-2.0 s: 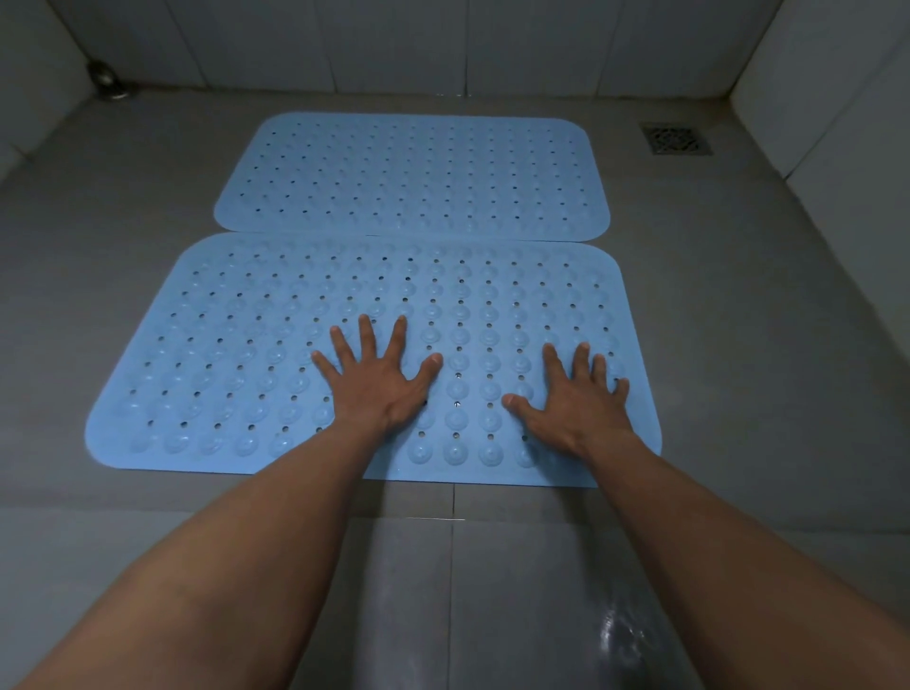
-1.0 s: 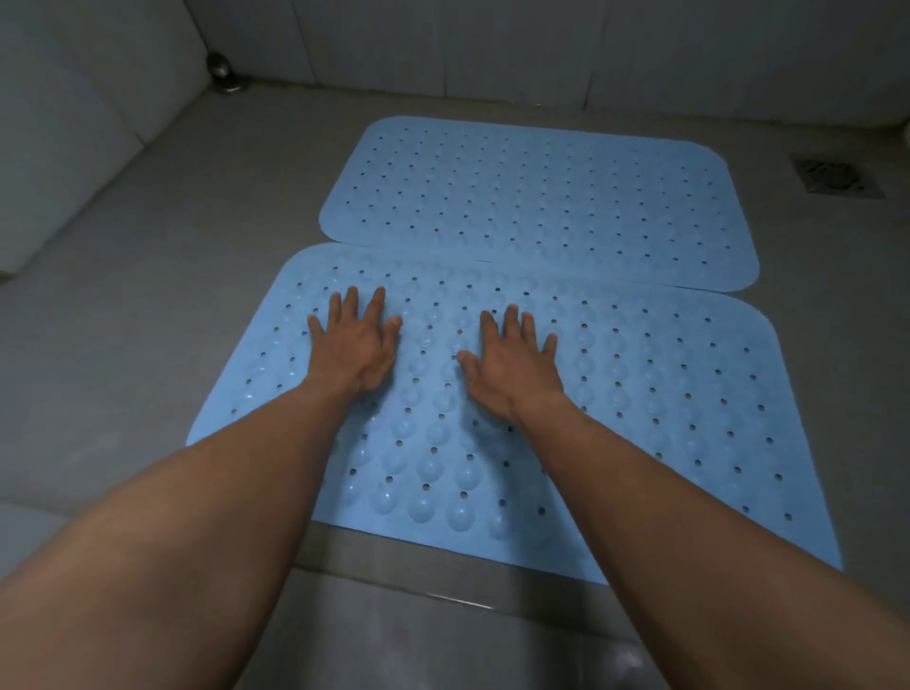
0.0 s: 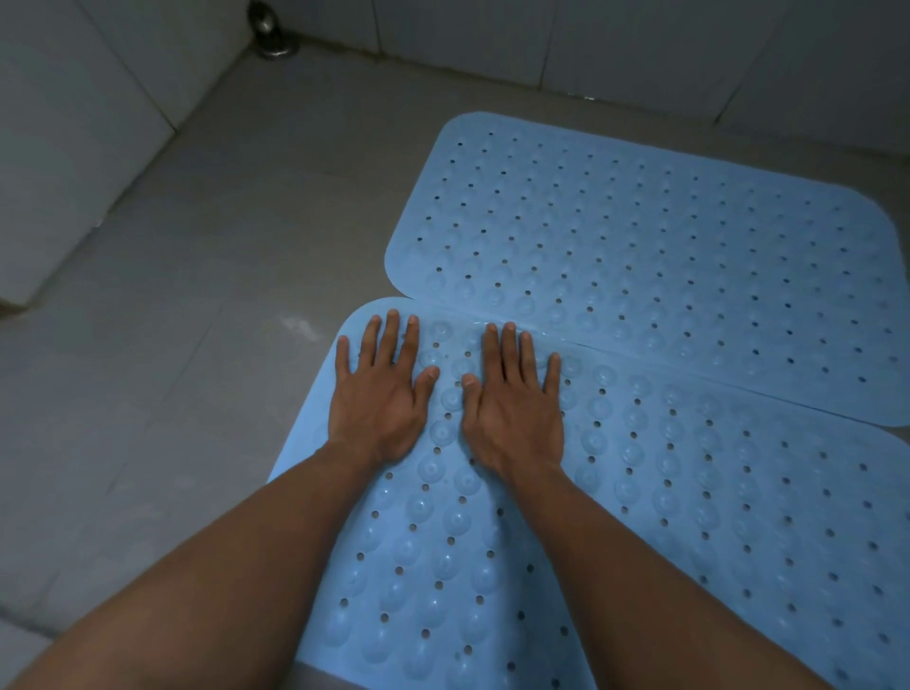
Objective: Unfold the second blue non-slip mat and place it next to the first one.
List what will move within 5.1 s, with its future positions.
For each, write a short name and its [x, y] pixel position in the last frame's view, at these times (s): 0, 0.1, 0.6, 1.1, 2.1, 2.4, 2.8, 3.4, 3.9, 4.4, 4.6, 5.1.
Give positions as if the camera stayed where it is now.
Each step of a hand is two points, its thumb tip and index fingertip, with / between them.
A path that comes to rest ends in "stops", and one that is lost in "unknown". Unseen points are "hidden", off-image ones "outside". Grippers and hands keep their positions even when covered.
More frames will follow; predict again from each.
left hand: [428, 366]/[407, 317] [429, 367]/[408, 316] [450, 372]/[423, 325] [738, 487]/[713, 419] [750, 503]/[724, 429] [714, 501]/[703, 437] [452, 546]/[443, 467] [400, 509]/[396, 449] [402, 508]/[395, 446] [514, 542]/[494, 468] [692, 604]/[663, 512] [781, 651]/[735, 548]
right hand: [475, 375]/[500, 329] [475, 374]/[504, 332] [535, 407]/[558, 350] [807, 501]/[833, 456] [815, 507]/[852, 460] [798, 525]/[849, 480] [533, 565]/[580, 502] [461, 549]/[506, 491] [461, 546]/[504, 488] [622, 602]/[659, 534] [783, 637]/[825, 575] [813, 669]/[866, 606]

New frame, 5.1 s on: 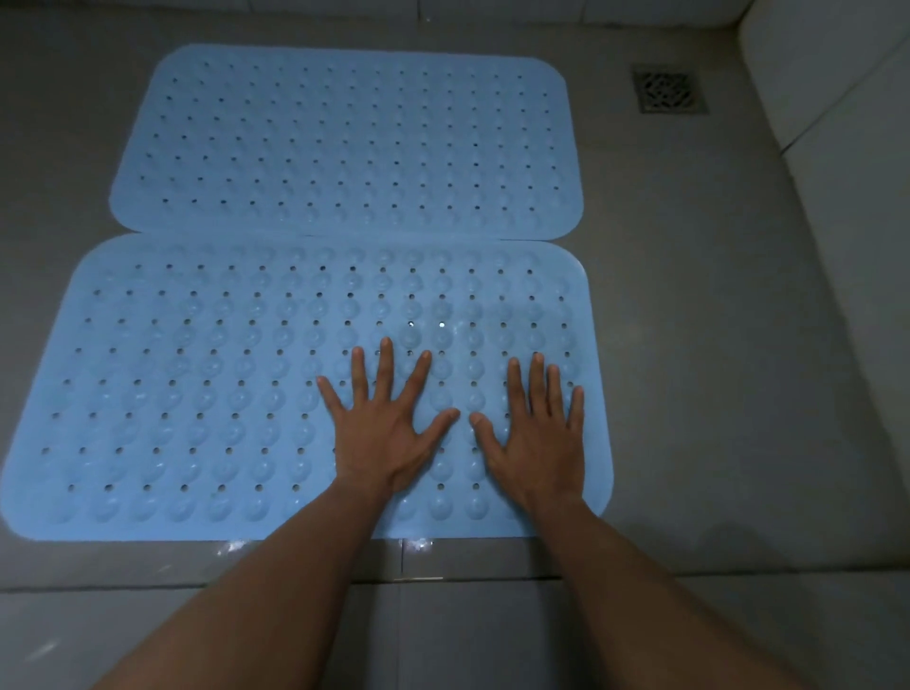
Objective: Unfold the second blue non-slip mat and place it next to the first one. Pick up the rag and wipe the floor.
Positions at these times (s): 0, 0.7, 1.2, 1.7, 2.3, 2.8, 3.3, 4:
left hand: [450, 408]/[419, 351] [449, 402]/[420, 348] [426, 331]/[404, 262] unknown
right hand: [481, 415]/[520, 364] [484, 410]/[519, 357] [519, 341]/[557, 283] unknown

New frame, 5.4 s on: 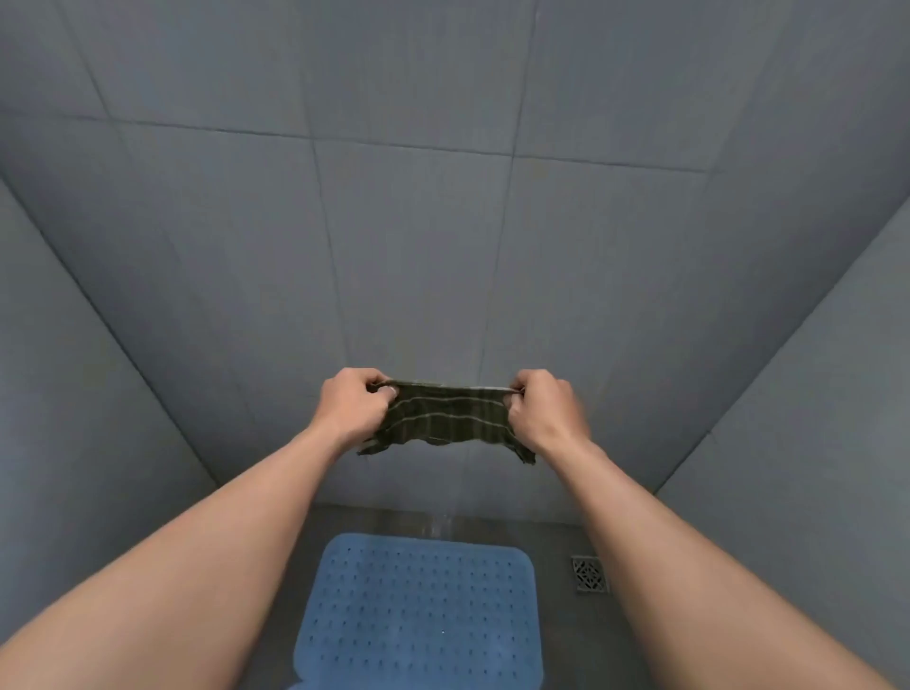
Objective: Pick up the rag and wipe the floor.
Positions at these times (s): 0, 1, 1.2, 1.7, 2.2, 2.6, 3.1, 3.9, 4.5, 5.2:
dark green striped rag: [448, 413] [395, 499] [389, 513] [379, 522] [382, 524] [382, 526] [397, 527] [442, 531] [484, 534] [494, 535]
left hand: [390, 387]/[398, 393] [368, 489]/[368, 490] [366, 504]/[366, 507] [358, 508]/[351, 508] [369, 524]/[367, 510] [374, 527]/[368, 507] [391, 526]/[382, 510] [440, 531]/[428, 513] [484, 535]/[471, 518] [494, 536]/[481, 519]
right hand: [517, 392]/[508, 399] [421, 490]/[422, 494] [417, 507]/[414, 509] [404, 509]/[407, 509] [391, 533]/[395, 514] [387, 532]/[394, 513] [402, 531]/[413, 513] [451, 535]/[460, 517] [496, 539]/[502, 521] [506, 539]/[513, 522]

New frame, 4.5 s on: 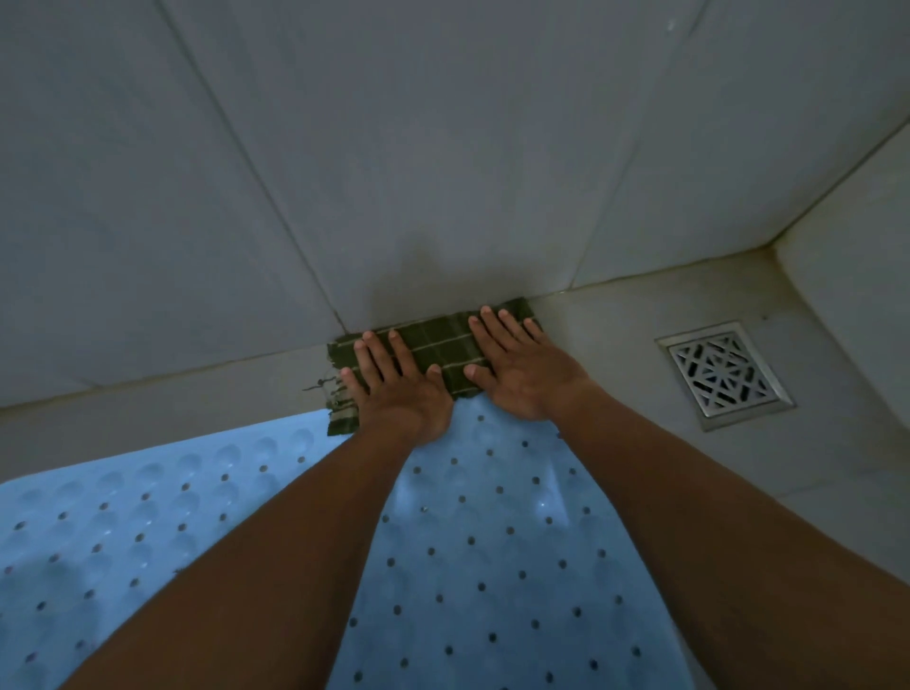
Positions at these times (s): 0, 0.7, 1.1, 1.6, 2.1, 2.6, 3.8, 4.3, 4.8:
dark green striped rag: [435, 360] [463, 350] [458, 348] [490, 346] [599, 370] [679, 433] [771, 518] [799, 557] [786, 551]
left hand: [432, 362]/[389, 330] [461, 356]/[417, 325] [462, 356]/[417, 325] [492, 353]/[450, 319] [593, 367]/[580, 316] [671, 426]/[658, 365] [762, 522]/[709, 461] [792, 566]/[735, 502] [789, 564]/[731, 498]
right hand: [469, 362]/[474, 314] [494, 354]/[503, 307] [477, 354]/[499, 305] [511, 350]/[530, 305] [612, 392]/[643, 353] [694, 462]/[735, 421] [807, 542]/[812, 473] [835, 571]/[827, 498] [822, 563]/[813, 493]

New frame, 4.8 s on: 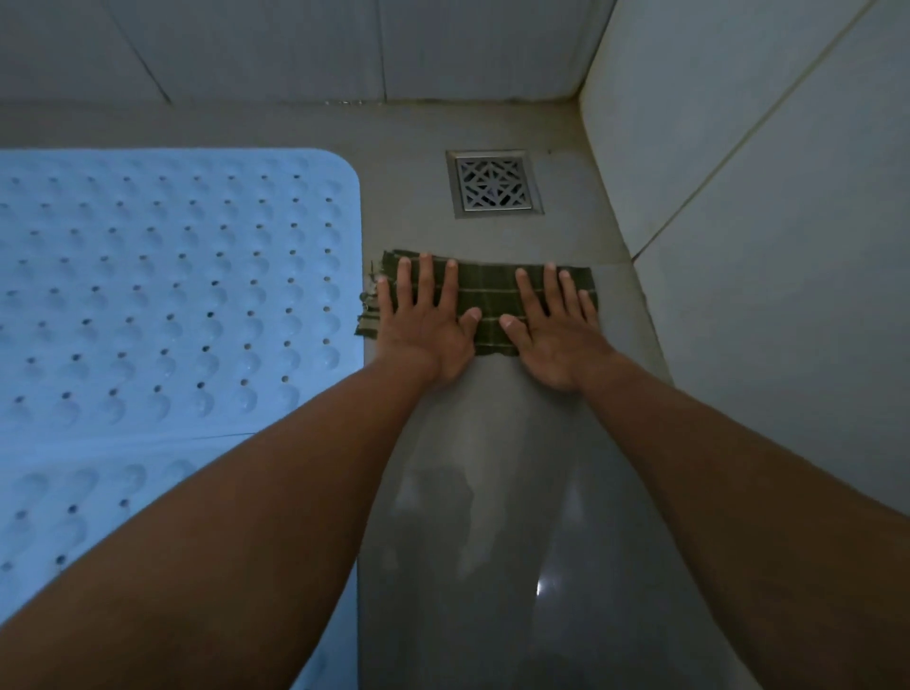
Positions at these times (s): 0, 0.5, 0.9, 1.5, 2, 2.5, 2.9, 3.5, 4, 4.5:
dark green striped rag: [485, 304] [495, 385] [513, 521] [511, 539] [511, 558] outside outside outside outside outside
left hand: [475, 304]/[449, 256] [488, 392]/[455, 338] [504, 534]/[467, 464] [506, 553]/[466, 483] [512, 578]/[467, 505] outside outside outside outside outside
right hand: [507, 313]/[523, 267] [520, 399]/[535, 344] [542, 537]/[548, 468] [545, 568]/[552, 494] [545, 586]/[553, 512] outside outside outside outside outside

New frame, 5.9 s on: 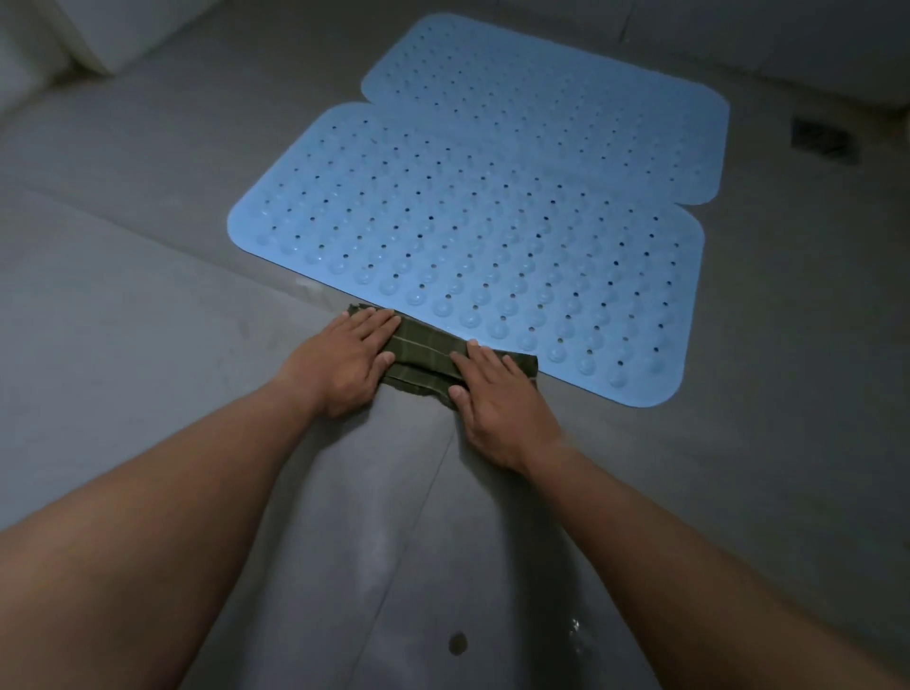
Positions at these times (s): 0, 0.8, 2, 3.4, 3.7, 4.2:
dark green striped rag: [427, 357] [334, 315] [177, 238] [232, 113] [259, 95] [263, 93]
left hand: [391, 348]/[394, 311] [312, 301]/[311, 273] [149, 223]/[150, 195] [217, 104]/[218, 81] [242, 85]/[241, 63] [247, 84]/[245, 62]
right hand: [455, 383]/[457, 348] [345, 339]/[351, 315] [172, 261]/[189, 231] [240, 124]/[259, 104] [265, 106]/[282, 86] [272, 99]/[292, 81]

